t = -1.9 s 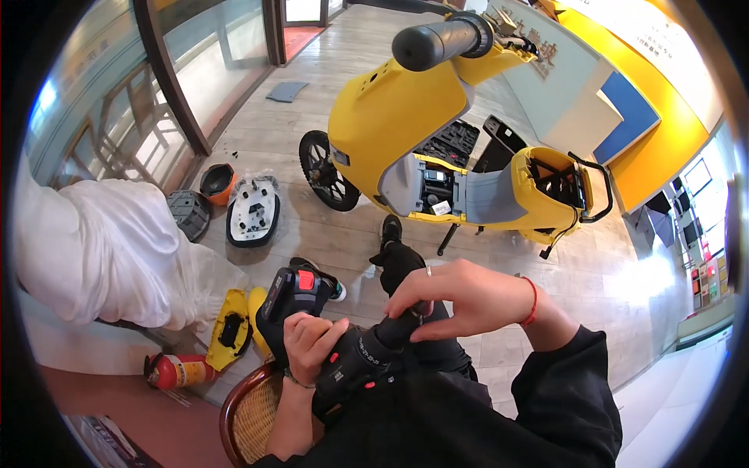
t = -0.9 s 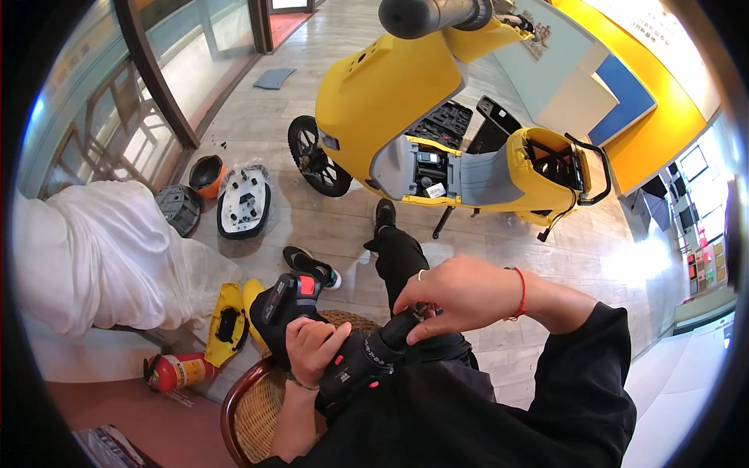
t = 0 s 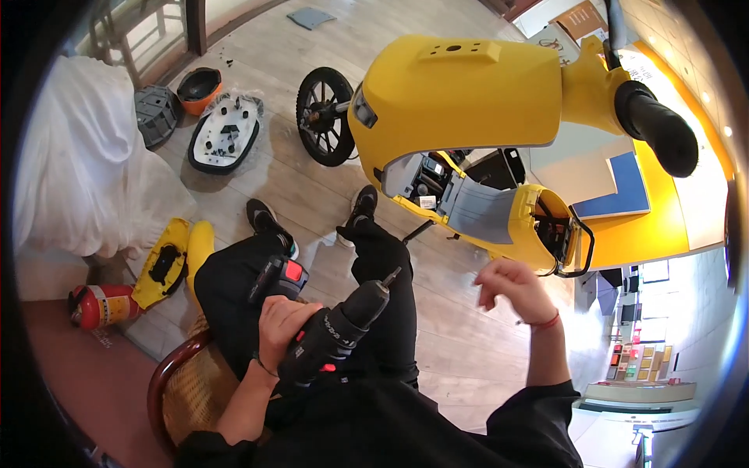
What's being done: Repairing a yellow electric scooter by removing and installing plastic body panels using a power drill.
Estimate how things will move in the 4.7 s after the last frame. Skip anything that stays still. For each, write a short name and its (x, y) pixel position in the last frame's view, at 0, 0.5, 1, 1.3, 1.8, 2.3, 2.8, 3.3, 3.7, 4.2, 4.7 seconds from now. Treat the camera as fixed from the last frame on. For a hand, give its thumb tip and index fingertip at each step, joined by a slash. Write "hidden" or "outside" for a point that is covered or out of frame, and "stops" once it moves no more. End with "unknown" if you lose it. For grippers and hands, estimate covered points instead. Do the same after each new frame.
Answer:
black cordless power drill: (324, 335) (323, 264) (348, 237) (353, 225) (358, 232) stops
left hand: (322, 328)/(316, 306) (340, 278)/(335, 262) (359, 259)/(348, 239) (333, 234)/(325, 230) (380, 192)/(370, 192) (382, 192)/(381, 185) stops
right hand: (486, 275)/(479, 285) (345, 299)/(340, 253) (343, 263)/(356, 233) (354, 256)/(369, 230) (351, 247)/(371, 220) stops

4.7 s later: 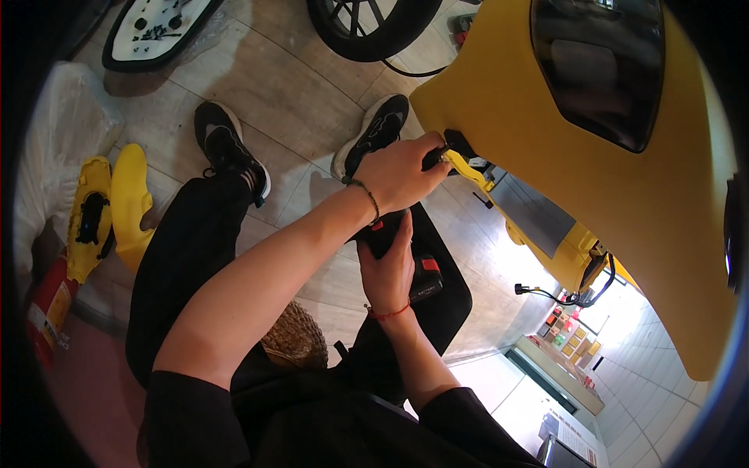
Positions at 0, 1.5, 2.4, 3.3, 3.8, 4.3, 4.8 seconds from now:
black cordless power drill: (380, 232) (371, 216) (367, 202) (368, 203) (361, 213) (338, 258) (305, 264)
left hand: (445, 166)/(433, 152) (455, 173)/(425, 142) (410, 94)/(397, 125) (429, 114)/(412, 136) (421, 120)/(409, 128) (309, 83)/(317, 94) (292, 154)/(288, 170)
right hand: (363, 242)/(409, 207) (342, 231)/(385, 208) (340, 232)/(383, 205) (344, 233)/(391, 207) (340, 248)/(387, 220) (322, 290)/(359, 258) (299, 297)/(328, 259)

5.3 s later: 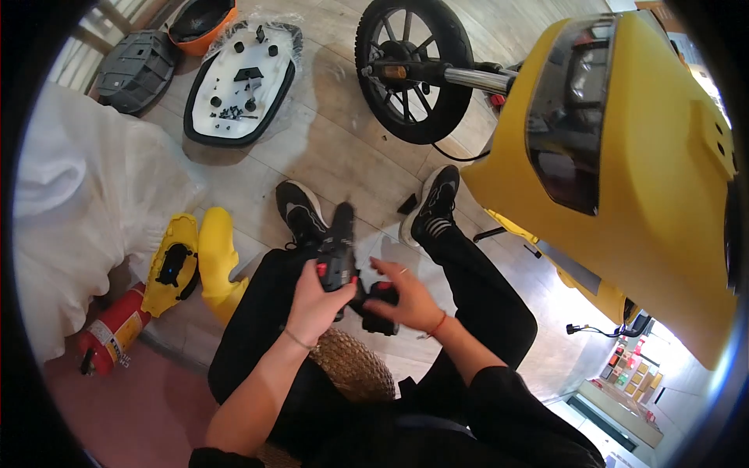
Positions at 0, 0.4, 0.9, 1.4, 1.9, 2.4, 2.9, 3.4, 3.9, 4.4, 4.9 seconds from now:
black cordless power drill: (342, 260) (315, 227) (308, 253) (315, 257) (309, 250) (341, 248) (364, 218) (365, 233) (417, 247) (405, 241) (403, 241)
small black plastic cover: (407, 205) (407, 205) (407, 202) (406, 200) (405, 199) (410, 196) (420, 210) (349, 372) (369, 401) (361, 412) (342, 401)
left hand: (355, 285)/(338, 270) (339, 253)/(314, 238) (329, 274)/(312, 260) (339, 273)/(316, 263) (336, 270)/(312, 263) (367, 273)/(340, 260) (375, 255)/(347, 233) (372, 263)/(380, 250) (421, 288)/(422, 276) (415, 284)/(412, 265) (418, 294)/(415, 271)
right hand: (370, 304)/(374, 259) (396, 162)/(400, 161) (397, 178)/(399, 180) (402, 217)/(408, 219) (408, 214)/(417, 217) (410, 209)/(420, 208) (439, 211)/(434, 202) (425, 276)/(428, 238) (440, 294)/(462, 262) (432, 312)/(441, 297) (428, 300)/(438, 290)

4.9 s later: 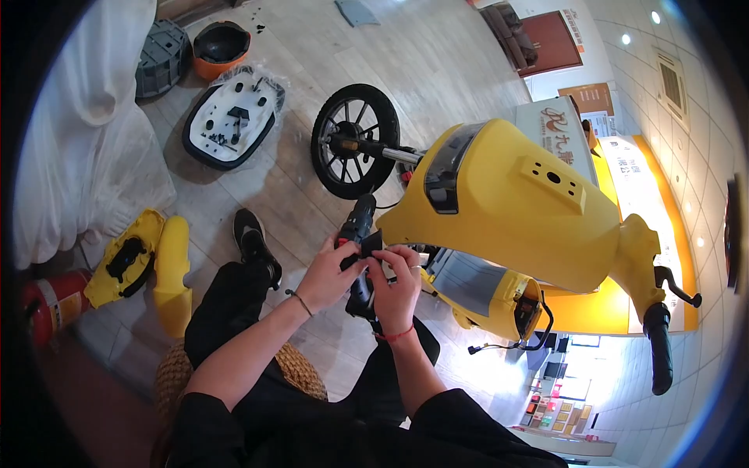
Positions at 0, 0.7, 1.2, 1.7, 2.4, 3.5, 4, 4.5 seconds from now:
black cordless power drill: (355, 234) (353, 234) (351, 230) (328, 223) (306, 250) (332, 314) (384, 336) (448, 338)
small black plastic cover: (370, 243) (370, 242) (370, 243) (368, 214) (233, 155) hidden hidden hidden
left hand: (363, 266)/(360, 254) (361, 263)/(358, 252) (360, 262)/(357, 251) (346, 253)/(343, 244) (323, 262)/(319, 255) (340, 312)/(340, 307) (402, 359)/(406, 338) (388, 340)/(382, 334)
right hand: (373, 262)/(379, 254) (370, 258)/(379, 253) (370, 255)/(371, 245) (371, 213)/(368, 211) (236, 158)/(240, 152) (322, 349)/(345, 321) (362, 345)/(372, 328) (447, 344)/(442, 336)

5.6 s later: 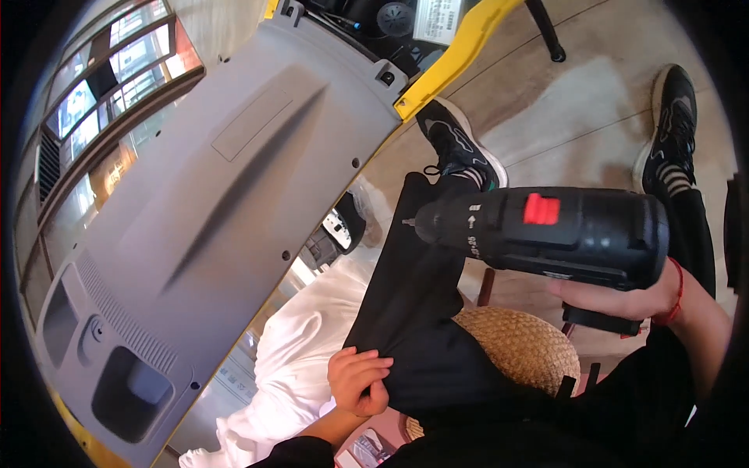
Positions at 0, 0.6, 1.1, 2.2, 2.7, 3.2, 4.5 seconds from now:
black cordless power drill: (556, 238) (539, 174) (508, 166) (516, 175) (552, 178) (570, 172) (575, 176)
left hand: (375, 373)/(383, 372) (403, 400)/(399, 404) (420, 424)/(430, 417) (397, 401)/(405, 394) (424, 379)/(430, 370) (439, 359)/(447, 348) (400, 333)/(395, 328)
right hand: (564, 312)/(544, 260) (565, 244)/(532, 208) (520, 204)/(511, 200) (531, 194)/(514, 185) (586, 182)/(563, 153) (593, 179)/(576, 164) (498, 345)/(500, 314)

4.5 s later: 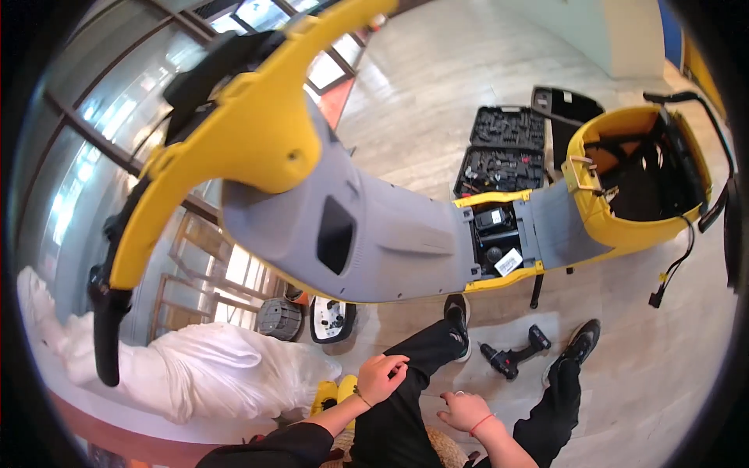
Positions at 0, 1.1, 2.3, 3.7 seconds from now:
left hand: (404, 368)/(406, 361) (330, 234)/(297, 184) (297, 249)/(281, 229) (275, 250)/(271, 249)
right hand: (441, 410)/(446, 395) (340, 258)/(313, 211) (324, 244)/(321, 191) (419, 353)/(436, 316)

